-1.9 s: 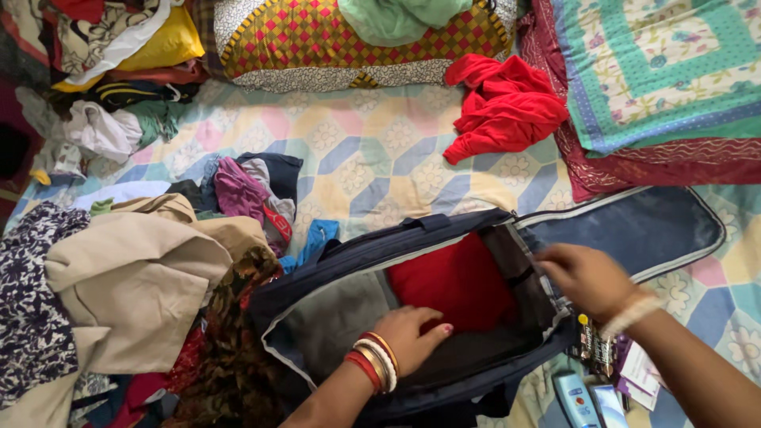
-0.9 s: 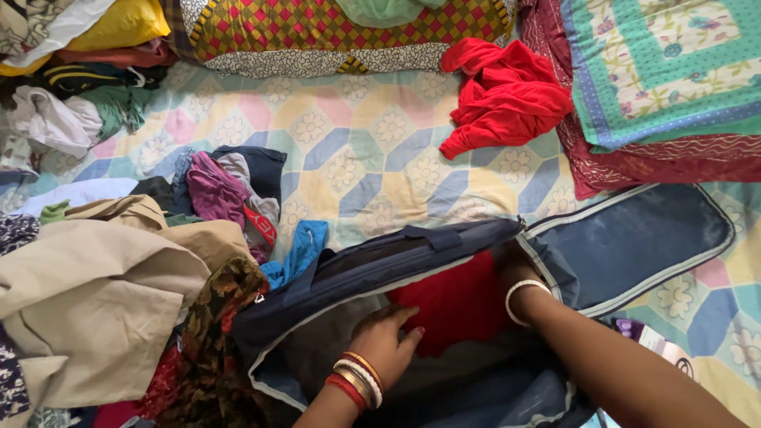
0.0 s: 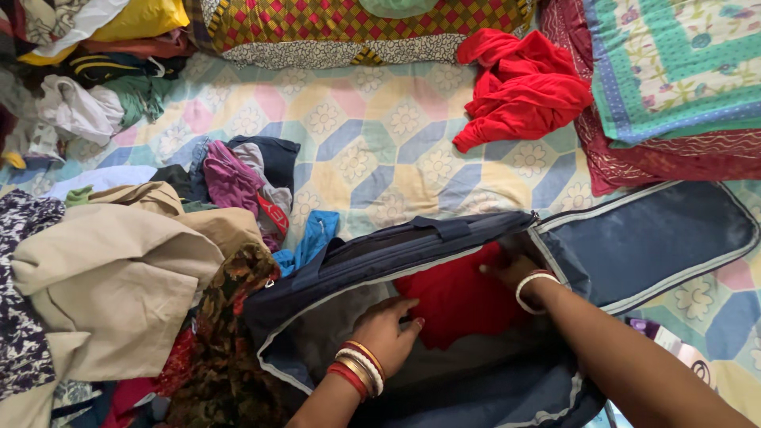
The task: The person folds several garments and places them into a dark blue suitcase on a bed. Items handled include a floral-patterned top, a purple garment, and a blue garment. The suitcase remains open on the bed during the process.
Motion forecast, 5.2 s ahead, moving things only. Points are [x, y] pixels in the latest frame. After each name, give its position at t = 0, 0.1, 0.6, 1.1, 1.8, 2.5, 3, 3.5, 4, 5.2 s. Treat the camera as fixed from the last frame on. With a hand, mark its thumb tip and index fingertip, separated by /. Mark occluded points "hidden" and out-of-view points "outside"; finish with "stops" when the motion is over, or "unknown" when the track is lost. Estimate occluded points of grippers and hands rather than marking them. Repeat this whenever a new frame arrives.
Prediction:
folded red garment: [459, 297] [458, 297] [453, 298] [454, 305] [454, 308] [473, 304] [471, 300] [466, 302] [470, 291] [470, 291]
left hand: [419, 321]/[414, 301] [420, 321]/[414, 302] [421, 322]/[415, 301] [421, 325]/[414, 303] [421, 326]/[414, 305] [417, 323]/[411, 301] [411, 326]/[405, 303] [408, 331]/[401, 306] [338, 404]/[331, 360] outside
right hand: [481, 270]/[505, 254] [479, 278]/[506, 256] [467, 276]/[492, 252] [464, 287]/[487, 268] [463, 285]/[472, 278] [506, 274]/[511, 246] [496, 322]/[484, 247] [491, 323]/[480, 253] [553, 349]/[593, 270] [536, 398]/[551, 335]

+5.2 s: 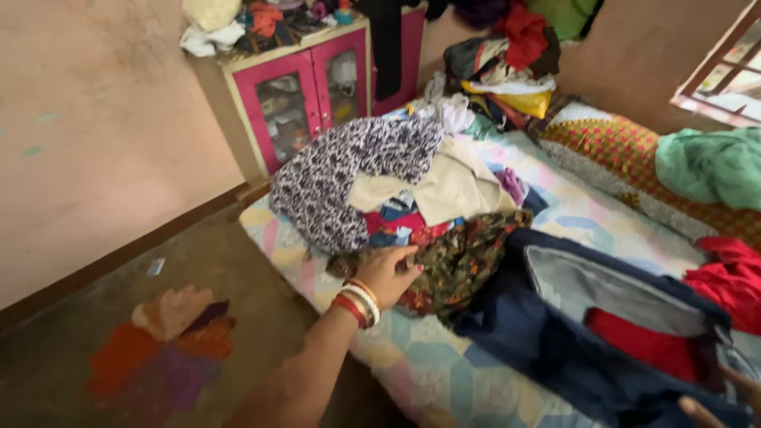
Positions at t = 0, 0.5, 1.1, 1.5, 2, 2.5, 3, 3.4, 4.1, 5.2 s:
purple garment: [510, 184] [510, 184] [510, 184] [510, 184] [510, 184] [510, 184] [510, 184] [510, 184] [518, 186] [536, 223]
left hand: [419, 263]/[413, 245] [387, 277]/[381, 255] [349, 208]/[341, 193] [358, 167]/[352, 159] [413, 165]/[407, 128] [413, 191]/[410, 144] [417, 193]/[412, 150] [420, 191]/[411, 150] [418, 193]/[409, 155] [398, 172]/[401, 171]
right hand: [671, 378]/[711, 352] [667, 399]/[704, 364] [604, 298]/[636, 252] [538, 218]/[569, 185] [557, 233]/[586, 210] [542, 235]/[562, 212] [535, 224]/[548, 212] [524, 224]/[533, 215] [530, 208]/[536, 210] [527, 236]/[532, 237]

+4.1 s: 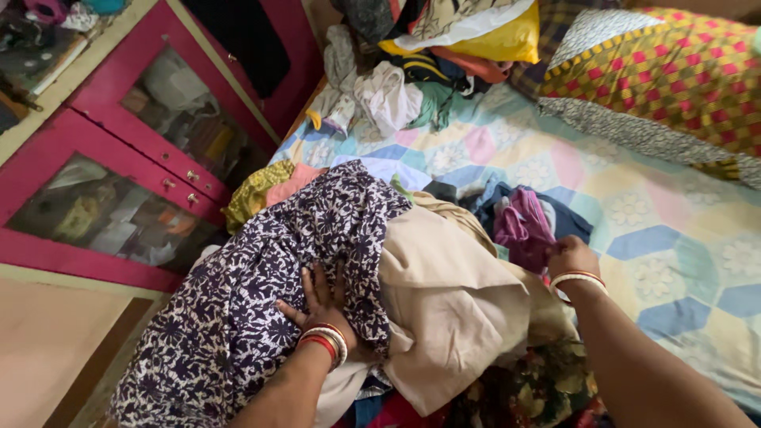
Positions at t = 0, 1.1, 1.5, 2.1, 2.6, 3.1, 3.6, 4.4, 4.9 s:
dark green floral top: [529, 390] [529, 390] [529, 390] outside outside outside hidden hidden hidden
purple garment: [524, 228] [578, 297] [578, 297] [578, 297] [578, 297] [578, 297] [578, 297] hidden hidden
left hand: [379, 348]/[337, 266] [332, 313]/[336, 301] [387, 409]/[382, 380] outside outside outside unknown
right hand: [549, 248]/[558, 246] outside/[620, 412] outside outside outside unknown

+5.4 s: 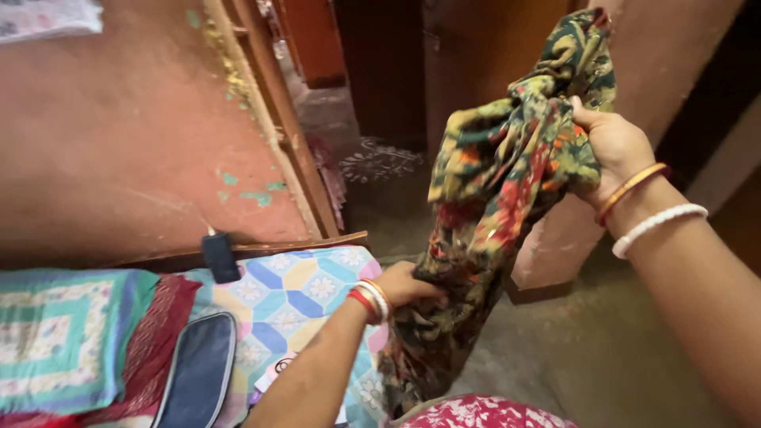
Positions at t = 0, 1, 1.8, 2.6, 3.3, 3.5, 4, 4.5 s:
dark green floral top: [499, 202] [462, 241] [437, 235] [453, 237] [453, 294] [461, 293] [466, 289] [460, 266]
left hand: [438, 293]/[443, 284] [420, 163]/[428, 151] [421, 156]/[426, 147] [434, 194]/[429, 167] [411, 194]/[414, 211] [400, 190]/[406, 203] [359, 188]/[360, 189] [351, 203]/[349, 203]
right hand: [572, 103]/[550, 106] [538, 179]/[511, 198] [485, 237]/[490, 230] [514, 146]/[504, 149] [505, 232]/[523, 212] [543, 228]/[549, 222] [595, 192]/[600, 198] [622, 168]/[629, 161]

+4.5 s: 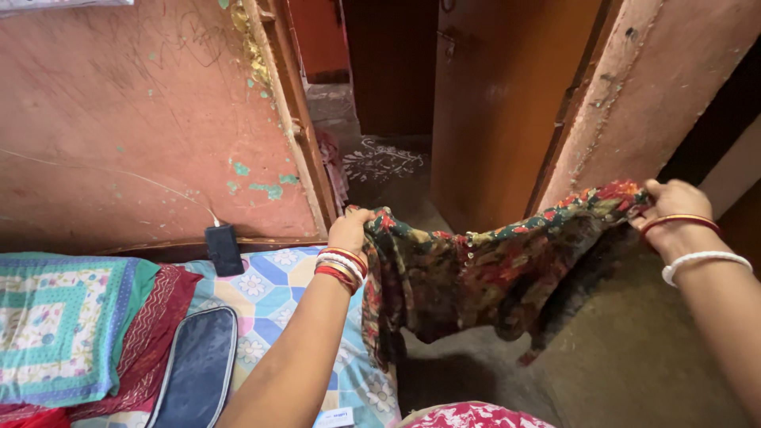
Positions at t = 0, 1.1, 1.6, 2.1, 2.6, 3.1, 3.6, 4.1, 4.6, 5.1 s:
dark green floral top: [482, 279] [483, 300] [491, 310] [489, 298] [484, 286] [489, 275] [489, 271] [488, 266] [491, 276] [482, 290]
left hand: [371, 209]/[368, 209] [378, 217]/[376, 193] [387, 216]/[386, 194] [362, 217]/[369, 194] [354, 210]/[370, 202] [364, 203]/[365, 192] [354, 192]/[352, 187] [349, 178]/[354, 174] [330, 173]/[337, 167] [318, 176]/[324, 170]
right hand: [653, 185]/[660, 178] [613, 222]/[605, 204] [622, 276]/[621, 256] [636, 210]/[638, 204] [655, 180]/[650, 171] [660, 176]/[657, 166] [641, 175]/[654, 163] [657, 164]/[676, 155] [654, 182]/[649, 171] [625, 223]/[625, 221]

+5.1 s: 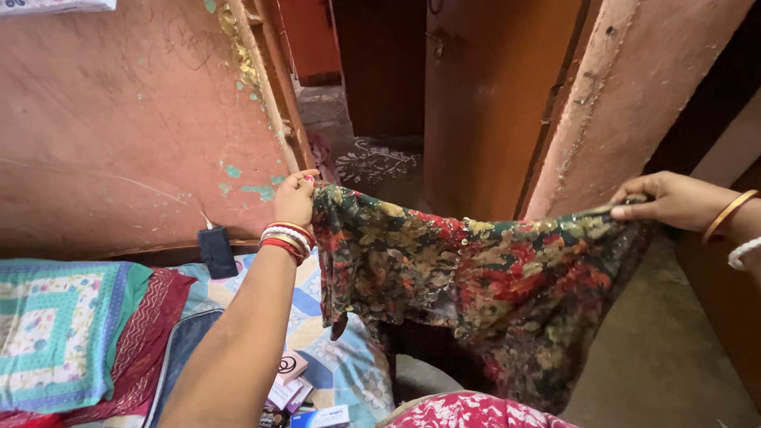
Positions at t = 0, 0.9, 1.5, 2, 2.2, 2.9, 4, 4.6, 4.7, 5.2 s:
dark green floral top: [476, 285] [467, 288] [476, 290] [461, 288] [454, 291] [452, 288] [493, 270] [481, 278] stops
left hand: [311, 179]/[317, 173] [368, 189]/[377, 178] [434, 191]/[454, 185] [484, 177]/[475, 182] [478, 186]/[466, 188] [451, 192]/[457, 196] [400, 201]/[417, 193] [405, 203]/[414, 190] [402, 199]/[409, 179] [413, 183]/[415, 181]
right hand: [612, 215]/[613, 212] [580, 172]/[574, 178] [531, 177]/[530, 182] [495, 158]/[485, 175] [497, 144]/[465, 176] [511, 260]/[496, 240] [590, 153]/[592, 136] [598, 177]/[598, 160] [589, 182]/[594, 166] [588, 181]/[582, 156]

